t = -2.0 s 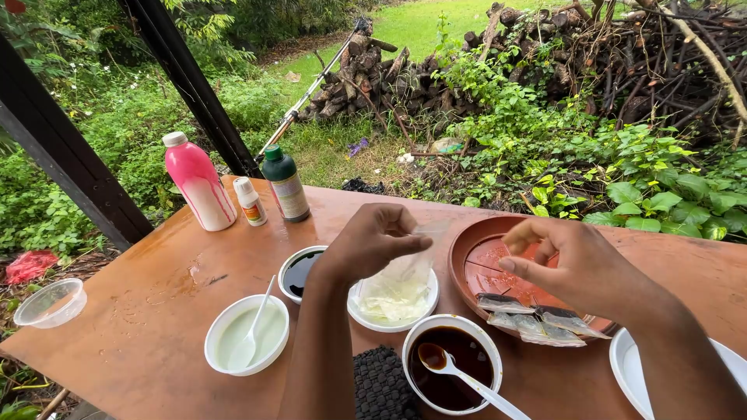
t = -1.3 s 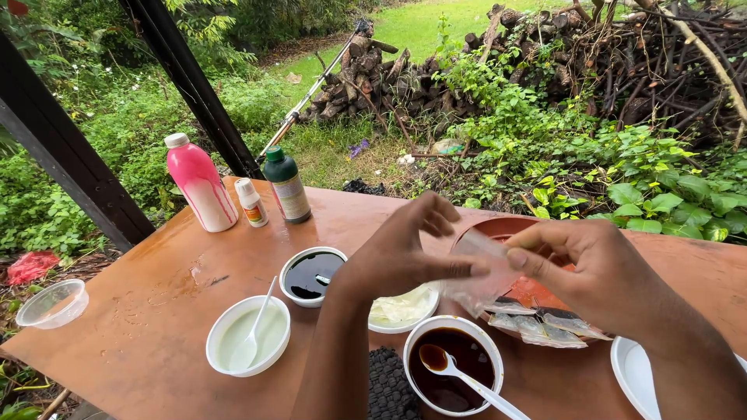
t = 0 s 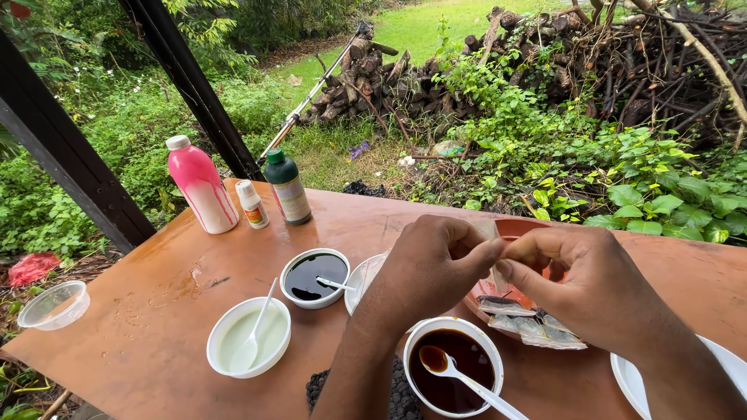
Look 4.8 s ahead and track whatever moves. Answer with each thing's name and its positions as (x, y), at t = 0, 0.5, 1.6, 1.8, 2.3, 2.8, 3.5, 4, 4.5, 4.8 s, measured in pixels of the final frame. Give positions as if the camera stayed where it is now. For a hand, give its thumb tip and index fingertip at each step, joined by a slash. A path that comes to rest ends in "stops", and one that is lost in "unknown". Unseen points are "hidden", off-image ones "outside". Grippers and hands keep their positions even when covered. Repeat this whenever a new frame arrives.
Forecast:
small clear zip bag: (494, 259) (497, 258) (514, 263) (503, 258) (507, 259) (500, 264) (503, 253) (504, 259) (530, 268) (552, 282)
left hand: (496, 246)/(485, 277) (484, 258)/(463, 276) (504, 280)/(487, 289) (500, 269)/(482, 267) (483, 266)/(475, 250) (479, 274)/(470, 238) (488, 271)/(480, 230) (485, 272)/(480, 234) (549, 313)/(532, 234) (547, 329)/(549, 252)
right hand: (496, 266)/(496, 279) (511, 265)/(514, 283) (513, 263)/(527, 273) (518, 278)/(512, 268) (526, 269)/(534, 261) (511, 277)/(517, 253) (513, 260)/(519, 246) (503, 260)/(522, 248) (519, 256)/(532, 252) (522, 269)/(520, 259)

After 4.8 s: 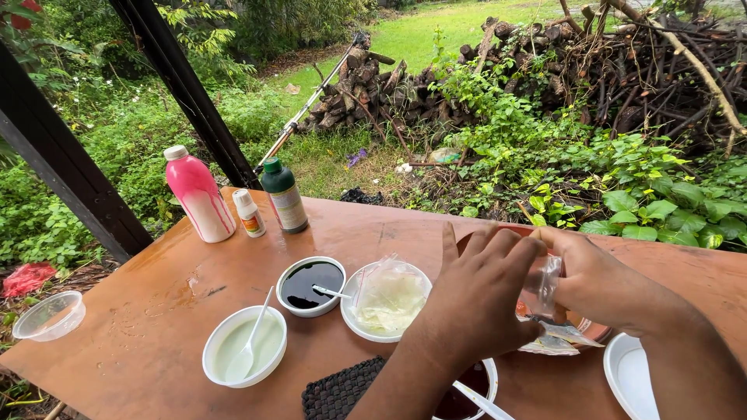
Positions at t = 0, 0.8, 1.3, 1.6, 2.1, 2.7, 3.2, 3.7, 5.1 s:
small clear zip bag: (540, 286) (538, 288) (536, 289) (534, 293) (551, 301) (567, 310) (574, 314) (572, 311) (382, 377)
white plastic spoon: (467, 392) (467, 392) (467, 392) (467, 392) (467, 392) (467, 392) (467, 392) (467, 392) (486, 400)
left hand: (536, 332)/(536, 256) (490, 243)/(471, 267) (488, 282)/(460, 300) (516, 312)/(481, 233) (575, 349)/(545, 248) (595, 357)/(580, 266) (600, 340)/(580, 284) (587, 343)/(567, 290) (417, 384)/(387, 366)
right hand: (512, 274)/(510, 263) (542, 287)/(539, 274) (542, 286)/(544, 272) (538, 292)/(533, 270) (528, 293)/(532, 266) (542, 287)/(530, 269) (532, 319)/(523, 270) (556, 319)/(523, 265) outside/(518, 398)

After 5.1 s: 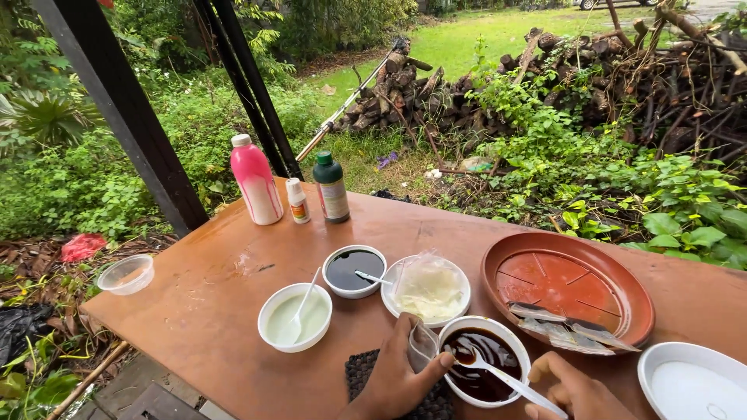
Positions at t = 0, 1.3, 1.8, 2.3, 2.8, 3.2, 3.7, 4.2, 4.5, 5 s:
small clear zip bag: (421, 346) (414, 353) (425, 353) (423, 344) (424, 353) (428, 357) (430, 362) (437, 373) (444, 380) (448, 385)
white plastic spoon: (509, 380) (492, 361) (500, 364) (490, 383) (498, 386) (498, 384) (506, 362) (501, 364) (481, 380) (499, 405)
left hand: (451, 353)/(425, 340) (437, 360)/(420, 343) (449, 367)/(434, 342) (444, 357)/(428, 329) (446, 369)/(429, 335) (450, 374)/(432, 352) (452, 382)/(438, 353) (457, 397)/(444, 356) (464, 406)/(451, 359) (469, 412)/(456, 364)
right hand: (526, 411)/(538, 389) (533, 364)/(518, 356) (542, 376)/(527, 368) (551, 384)/(528, 382) (566, 384)/(538, 387) (565, 381)/(542, 384) (586, 368)/(564, 369) (576, 371)/(552, 367) (526, 413)/(515, 389) outside/(517, 416)

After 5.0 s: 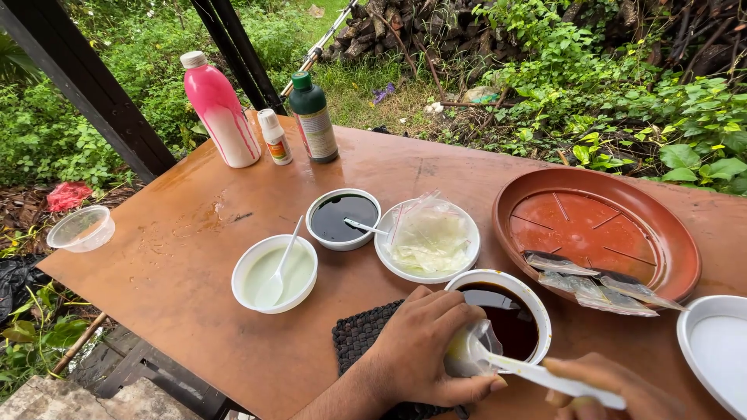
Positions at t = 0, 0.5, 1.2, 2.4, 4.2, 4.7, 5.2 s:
small clear zip bag: (472, 350) (443, 319) (446, 318) (449, 324) (482, 363) (455, 324) (444, 309)
white plastic spoon: (537, 373) (557, 318) (541, 310) (541, 334) hidden (569, 309) (533, 318)
left hand: (500, 386)/(481, 323) (474, 341)/(453, 300) (476, 339)/(455, 299) (480, 347)/(462, 306) (506, 393)/(493, 334) (487, 345)/(464, 305) (471, 322)/(451, 295)
right hand: (574, 393)/(542, 366) (638, 325)/(611, 311) (599, 329)/(576, 311) (611, 328)/(580, 323) unknown

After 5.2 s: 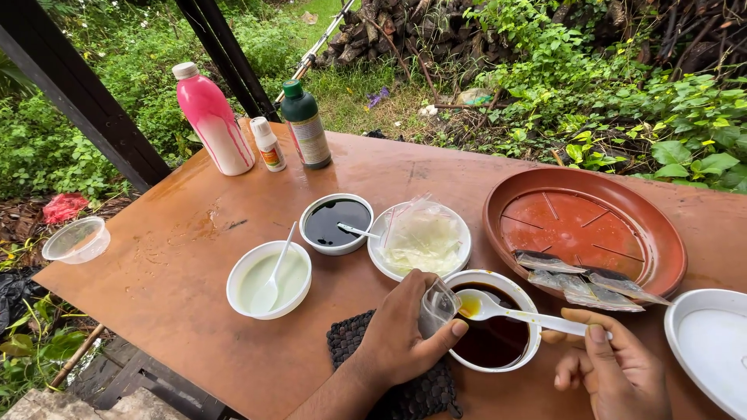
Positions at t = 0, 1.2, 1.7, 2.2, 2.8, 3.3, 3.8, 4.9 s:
small clear zip bag: (437, 309) (440, 313) (441, 316) (446, 322) (453, 335) (459, 341) (450, 325) (447, 321)
white plastic spoon: (525, 316) (518, 340) (523, 339) (544, 316) (535, 340) (532, 349) (527, 314) (516, 328)
left hand: (462, 321)/(443, 295) (465, 325)/(446, 298) (471, 333)/(448, 299) (479, 352)/(443, 307) (486, 368)/(455, 310) (489, 376)/(465, 314) (480, 353)/(452, 307) (474, 343)/(447, 301)
right hand: (594, 326)/(566, 313) (588, 330)/(556, 328) (597, 328)/(567, 328) (631, 315)/(599, 310) (599, 358)/(573, 338) (603, 375)/(570, 350) (602, 321)/(572, 311) (587, 329)/(556, 324)

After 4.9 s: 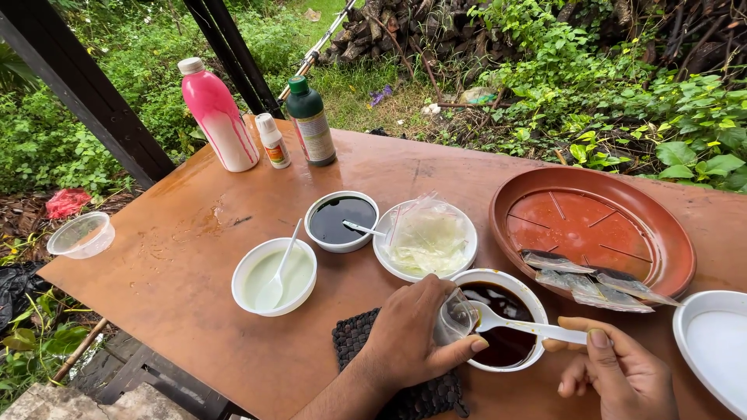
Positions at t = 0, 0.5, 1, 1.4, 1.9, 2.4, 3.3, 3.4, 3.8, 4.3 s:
small clear zip bag: (454, 318) (455, 320) (455, 321) (455, 324) (456, 326) (469, 344) (451, 319) stops
white plastic spoon: (523, 327) (525, 341) (531, 342) (539, 326) (547, 321) (516, 375) (530, 311) (530, 311) (526, 330) (533, 344)
left hand: (482, 341)/(455, 299) (483, 342)/(458, 298) (483, 344)/(460, 298) (486, 351)/(458, 304) (491, 356)/(456, 308) (502, 379)/(470, 315) (480, 341)/(448, 304) (481, 342)/(451, 303) stops
right hand: (595, 329)/(562, 324) (597, 332)/(563, 332) (603, 331)/(571, 333) (621, 321)/(588, 320) (643, 318)/(607, 319) outside/(546, 377) (604, 328)/(573, 312) (604, 330)/(572, 313) (604, 332)/(564, 323) (613, 333)/(574, 334)

